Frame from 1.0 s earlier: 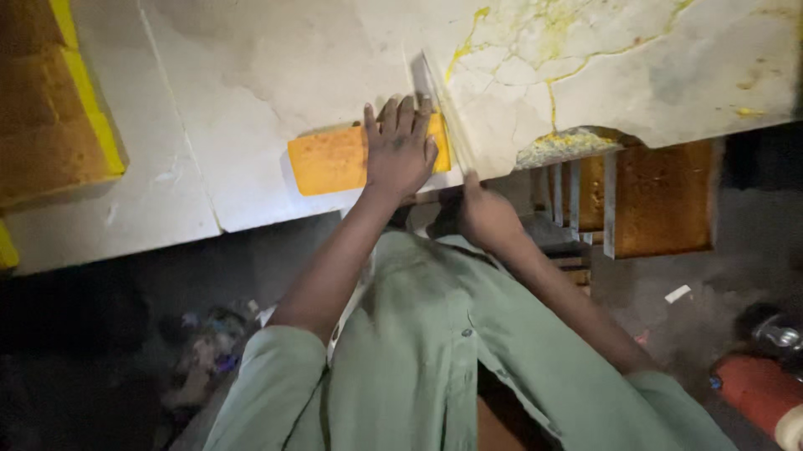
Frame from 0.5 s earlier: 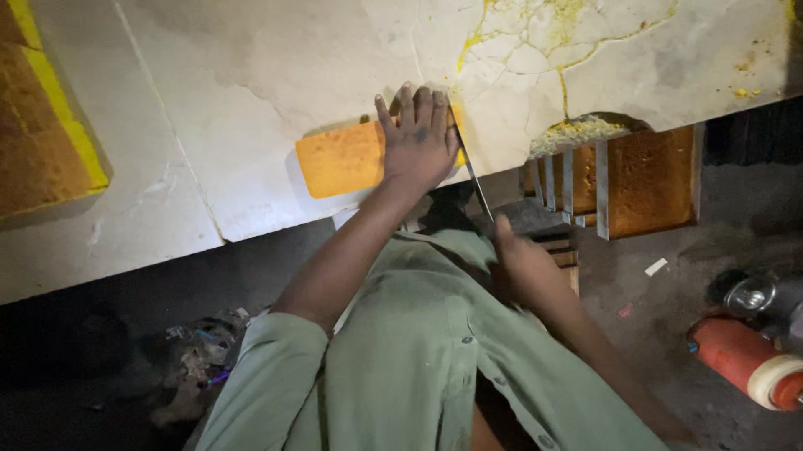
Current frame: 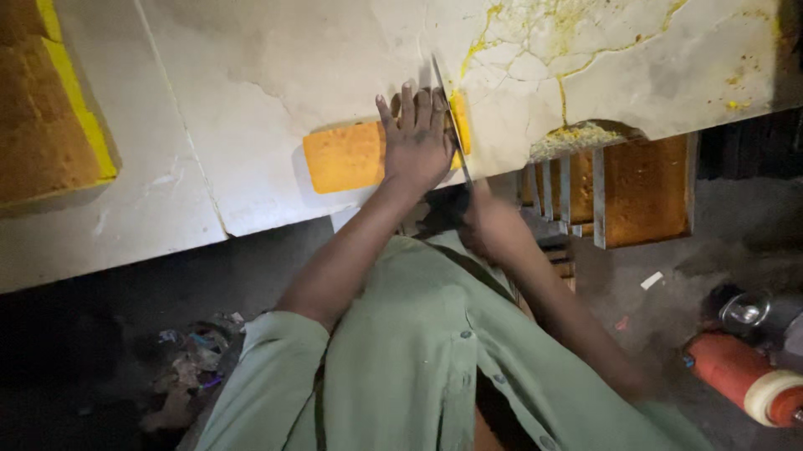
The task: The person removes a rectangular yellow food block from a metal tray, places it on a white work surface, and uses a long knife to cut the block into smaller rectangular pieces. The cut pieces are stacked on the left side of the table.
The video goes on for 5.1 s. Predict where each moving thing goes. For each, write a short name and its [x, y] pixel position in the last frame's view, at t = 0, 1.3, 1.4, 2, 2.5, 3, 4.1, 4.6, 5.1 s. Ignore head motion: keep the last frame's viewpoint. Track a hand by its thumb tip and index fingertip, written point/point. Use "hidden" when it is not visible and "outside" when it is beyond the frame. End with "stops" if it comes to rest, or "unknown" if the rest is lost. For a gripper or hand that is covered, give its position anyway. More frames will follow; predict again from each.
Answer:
long knife: [454, 128] [433, 87] [446, 136] [429, 103] [429, 96] [433, 140] [438, 179] [400, 93] [408, 95]
left hand: [446, 135]/[433, 92] [437, 135]/[421, 91] [437, 137]/[421, 96] [432, 134]/[415, 92] [427, 135]/[410, 91] [424, 137]/[407, 96] [414, 140]/[398, 100] [409, 137]/[391, 94] [405, 130]/[384, 92]
right hand: [470, 218]/[482, 177] [451, 190]/[461, 155] [461, 233]/[476, 191] [452, 213]/[460, 164] [444, 194]/[455, 159] [456, 222]/[462, 192] [442, 263]/[454, 216] [420, 200]/[432, 158] [428, 195]/[436, 156]

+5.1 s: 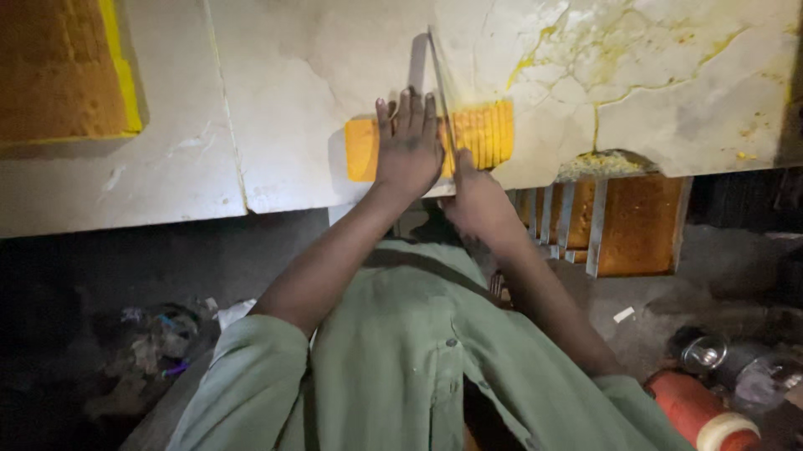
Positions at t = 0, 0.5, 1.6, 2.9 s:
long knife: [445, 100] [442, 146] [438, 158] [423, 134]
left hand: [441, 134]/[428, 93] [438, 145]/[424, 100] [427, 142]/[416, 99] [419, 144]/[405, 101]
right hand: [449, 201]/[463, 164] [457, 240]/[467, 202] [444, 254]/[454, 201] [431, 240]/[444, 204]

